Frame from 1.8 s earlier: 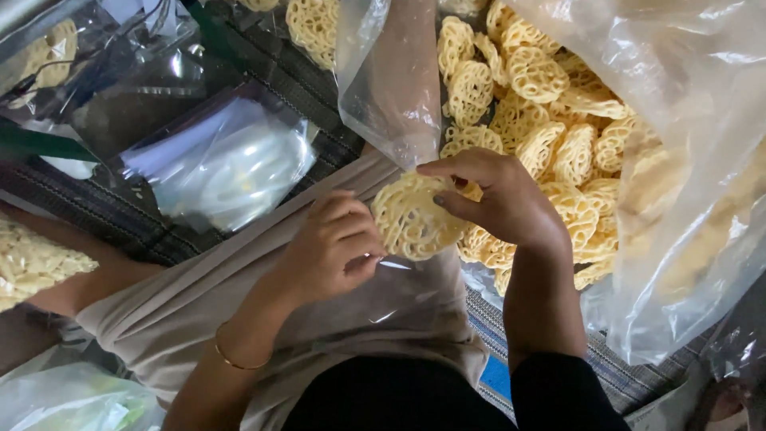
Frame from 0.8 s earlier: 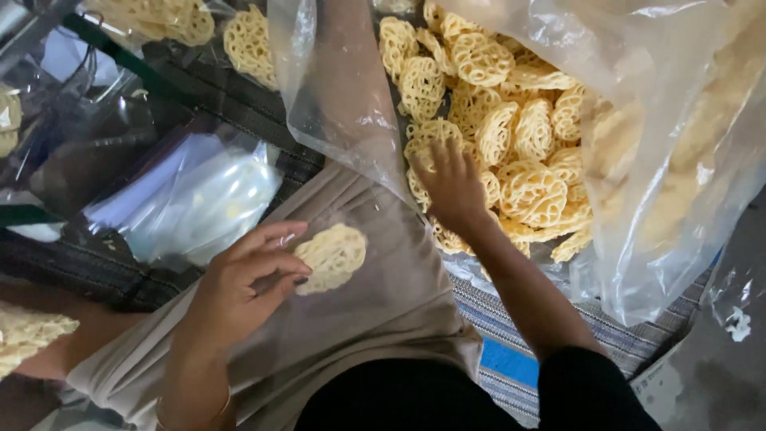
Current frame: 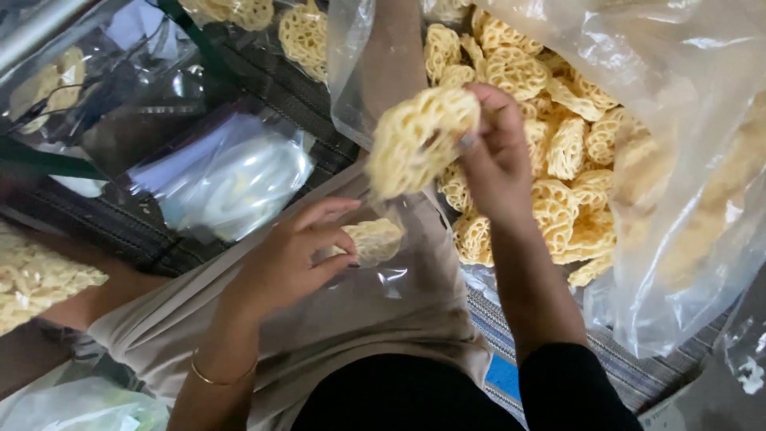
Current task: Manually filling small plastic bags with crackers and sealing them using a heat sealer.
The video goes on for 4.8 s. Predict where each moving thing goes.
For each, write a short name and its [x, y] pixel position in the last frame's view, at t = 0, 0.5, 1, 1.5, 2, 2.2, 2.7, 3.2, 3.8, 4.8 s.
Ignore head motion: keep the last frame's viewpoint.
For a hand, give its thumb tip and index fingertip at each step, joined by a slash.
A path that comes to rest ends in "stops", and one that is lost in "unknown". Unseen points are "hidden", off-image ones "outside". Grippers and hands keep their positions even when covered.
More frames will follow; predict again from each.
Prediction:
small clear plastic bag: [365, 257] [389, 243] [358, 277] [354, 269] [286, 247] [236, 254] [161, 227] [138, 201] [80, 160] [75, 162]
round lattice cracker: [371, 242] [386, 269] [356, 303] [352, 295] [284, 270] [239, 272] [163, 244] [147, 214] [93, 177] [90, 178]
round lattice cracker: [421, 140] [384, 176] [360, 282] [352, 280] [282, 257] [237, 260] [160, 236] [141, 204] [75, 154] [71, 156]
left hand: [350, 264]/[349, 256] [357, 226]/[362, 214] [356, 240]/[357, 237] [318, 263]/[323, 228] [256, 274]/[247, 264] [172, 275]/[172, 284] [88, 269]/[87, 245] [60, 225]/[59, 226] outside outside
right hand: [457, 135]/[466, 93] [410, 146]/[387, 114] [364, 263]/[369, 254] [397, 207]/[380, 213] [333, 220]/[326, 223] [297, 188]/[289, 206] [229, 176]/[208, 173] [183, 123]/[190, 133] [86, 50]/[106, 67] [76, 49]/[94, 62]

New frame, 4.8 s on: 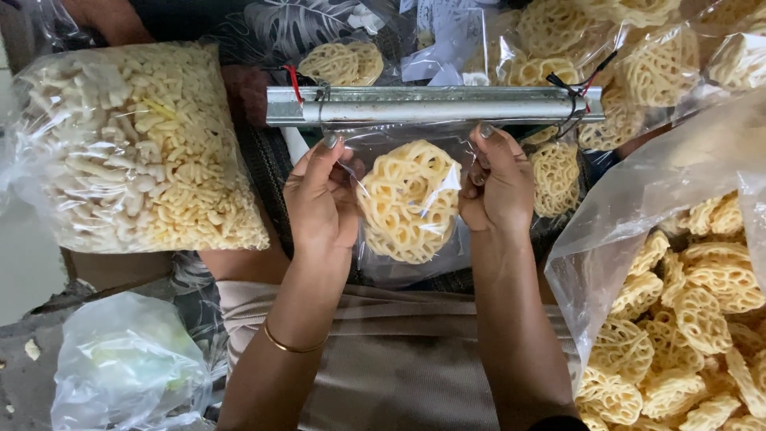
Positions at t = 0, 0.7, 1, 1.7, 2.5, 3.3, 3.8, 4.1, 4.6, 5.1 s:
small clear plastic bag: [409, 198] [442, 383] outside outside hidden hidden hidden hidden hidden hidden
round lattice cracker: [408, 215] [433, 384] outside outside hidden hidden hidden hidden hidden hidden
round lattice cracker: [410, 192] [433, 374] outside outside hidden hidden hidden hidden hidden hidden
small clear plastic bag: hidden hidden hidden [466, 323] [467, 265] [531, 392] [513, 386] [481, 371] [541, 383] [447, 354]
left hand: [335, 142]/[335, 146] [393, 424]/outside outside [479, 372]/[466, 297] [452, 289]/[455, 291] [463, 368]/[471, 362] [434, 351]/[477, 351] [450, 283]/[466, 281] [517, 415]/[520, 376] [422, 290]/[437, 282]
right hand: [485, 129]/[482, 141] [516, 340]/[507, 343] outside/[549, 381] outside [566, 351]/[591, 289] [594, 394]/[655, 347] [558, 429]/outside outside [578, 379]/[587, 374] outside/[445, 429]

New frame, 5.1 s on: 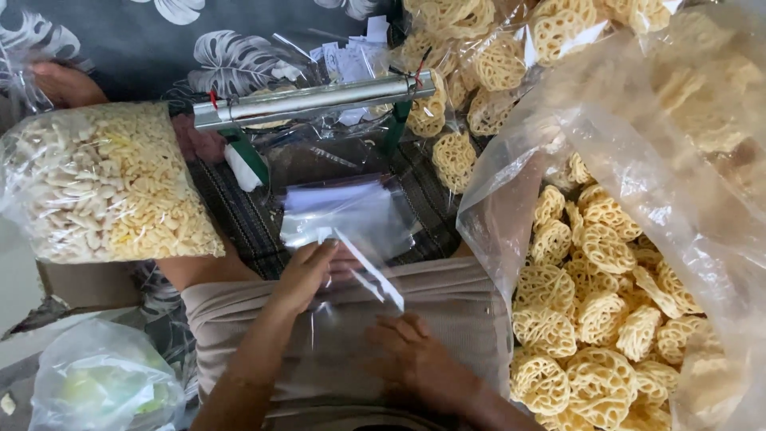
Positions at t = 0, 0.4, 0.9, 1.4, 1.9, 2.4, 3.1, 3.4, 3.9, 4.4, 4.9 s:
small clear plastic bag: [357, 293] [390, 323] [436, 364] [459, 377] [452, 367] [472, 362] [460, 360] [472, 359] [465, 373] [448, 384] [445, 372]
round lattice cracker: hidden hidden hidden hidden [544, 258] [473, 362] [464, 355] [468, 360] [462, 390] [443, 400] [435, 390]
round lattice cracker: hidden hidden hidden hidden hidden hidden [581, 254] [503, 312] [465, 367] [448, 391] [437, 382]
left hand: [328, 243]/[349, 244] [159, 272]/[173, 233] [415, 353]/[422, 342] [437, 337]/[436, 336] [454, 329]/[458, 325] [472, 335]/[479, 336] [458, 322]/[465, 323] [471, 332]/[475, 331] [465, 349]/[467, 347] [458, 354]/[466, 324] [428, 387]/[454, 329]
right hand: [382, 381]/[360, 355] [393, 345]/[386, 324] [467, 370]/[463, 357] [548, 308]/[558, 305] [558, 279]/[601, 252] [490, 347]/[475, 334] [609, 264]/[611, 251] [527, 302]/[527, 282] [468, 338]/[461, 326] [452, 350]/[456, 358] [572, 331]/[565, 307]

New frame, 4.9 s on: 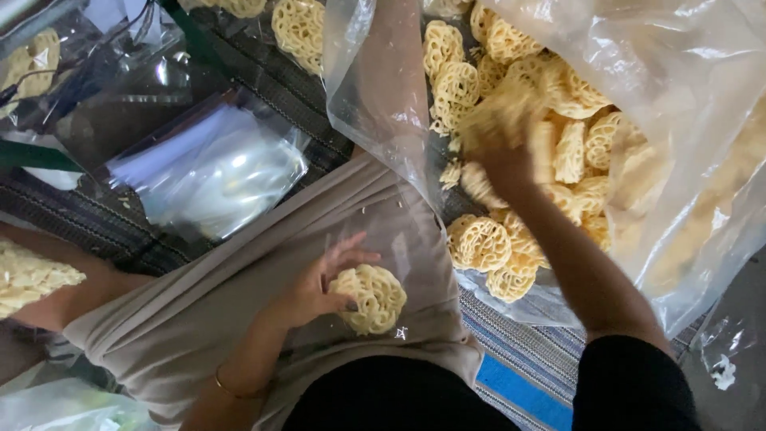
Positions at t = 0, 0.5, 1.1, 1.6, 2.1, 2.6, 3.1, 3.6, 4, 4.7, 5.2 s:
small clear plastic bag: [371, 281] [367, 272] [383, 296] [271, 269] [233, 288] [191, 283] [169, 243] [148, 216] [98, 204] [55, 165] [56, 164]
round lattice cracker: [369, 304] [368, 297] [382, 303] [284, 288] [211, 290] [187, 281] [170, 263] [152, 218] [119, 226] [74, 184] [74, 181]
round lattice cracker: [367, 296] [368, 288] [377, 296] [274, 280] [204, 284] [180, 275] [165, 257] [143, 207] [110, 217] [64, 174] [63, 172]
left hand: [359, 307]/[363, 232] [357, 293]/[363, 227] [383, 334]/[388, 252] [296, 318]/[242, 236] [231, 327]/[227, 297] [171, 315]/[139, 327] [96, 273]/[111, 265] [102, 270]/[90, 279] outside outside outside
right hand: [483, 160]/[469, 140] [437, 183]/[438, 167] [424, 311]/[405, 306] [305, 259]/[281, 225] [289, 225]/[279, 238] [261, 252]/[265, 253] [246, 175]/[225, 195] [213, 159]/[215, 173] [110, 98]/[127, 109] [69, 45]/[83, 57] [57, 41]/[76, 54]

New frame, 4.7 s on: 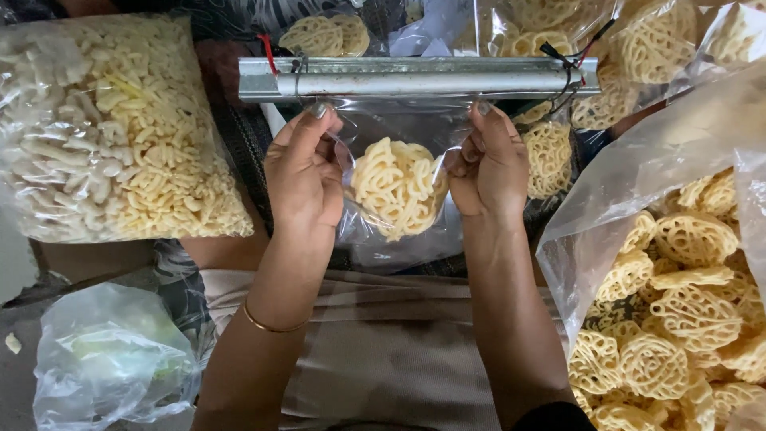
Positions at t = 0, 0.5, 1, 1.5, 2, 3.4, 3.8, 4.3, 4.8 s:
small clear plastic bag: [399, 174] [398, 172] [410, 214] [485, 306] [504, 301] hidden hidden hidden hidden
round lattice cracker: [397, 194] [397, 191] [390, 225] [479, 326] [506, 329] hidden hidden hidden hidden
round lattice cracker: [397, 183] [396, 180] [390, 216] [480, 316] [508, 318] hidden hidden hidden hidden
small clear plastic bag: hidden hidden hidden hidden hidden [539, 336] [540, 382] [552, 417] [555, 419]
left hand: [323, 111]/[322, 115] [318, 108]/[320, 110] [345, 199]/[344, 195] [415, 351]/[398, 289] [476, 393]/[460, 236] [532, 295]/[534, 293] [507, 296]/[528, 295] [517, 378]/[540, 356] [530, 387]/[543, 378]
right hand: [482, 108]/[479, 119] [479, 102]/[478, 115] [465, 178]/[495, 155] [504, 346]/[538, 239] [518, 326]/[547, 242] [564, 333]/[613, 282] outside [579, 418]/[580, 407] [629, 368]/[720, 362]

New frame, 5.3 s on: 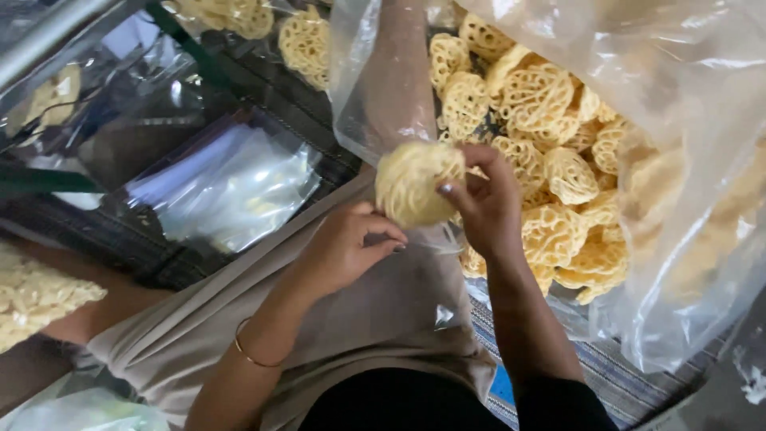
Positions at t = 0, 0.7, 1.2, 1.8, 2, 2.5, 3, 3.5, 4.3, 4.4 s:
small clear plastic bag: [407, 281] [374, 258] [385, 256] [387, 261] [384, 277] [358, 291] [339, 292] [297, 234] [248, 215] [255, 213]
round lattice cracker: [419, 183] [375, 235] [382, 234] [376, 290] [374, 301] [357, 318] [341, 303] [299, 241] [252, 216] [260, 214]
round lattice cracker: hidden hidden [491, 105] [394, 226] [394, 262] [362, 302] [340, 291] [299, 228] [251, 203] [259, 201]
left hand: [395, 245]/[400, 241] [357, 260]/[364, 255] [383, 279]/[390, 273] [375, 242]/[378, 234] [378, 247]/[380, 239] [349, 264]/[328, 202] [293, 256]/[303, 240] [217, 272]/[204, 282] [203, 267]/[198, 254] [214, 276]/[215, 269]
right hand: [440, 178]/[463, 150] [461, 196]/[459, 154] [521, 115]/[606, 36] [403, 204]/[369, 184] [390, 237]/[367, 229] [405, 246]/[364, 229] [366, 266]/[354, 261] [352, 181]/[353, 192] [304, 200]/[297, 203] [302, 191]/[299, 198]

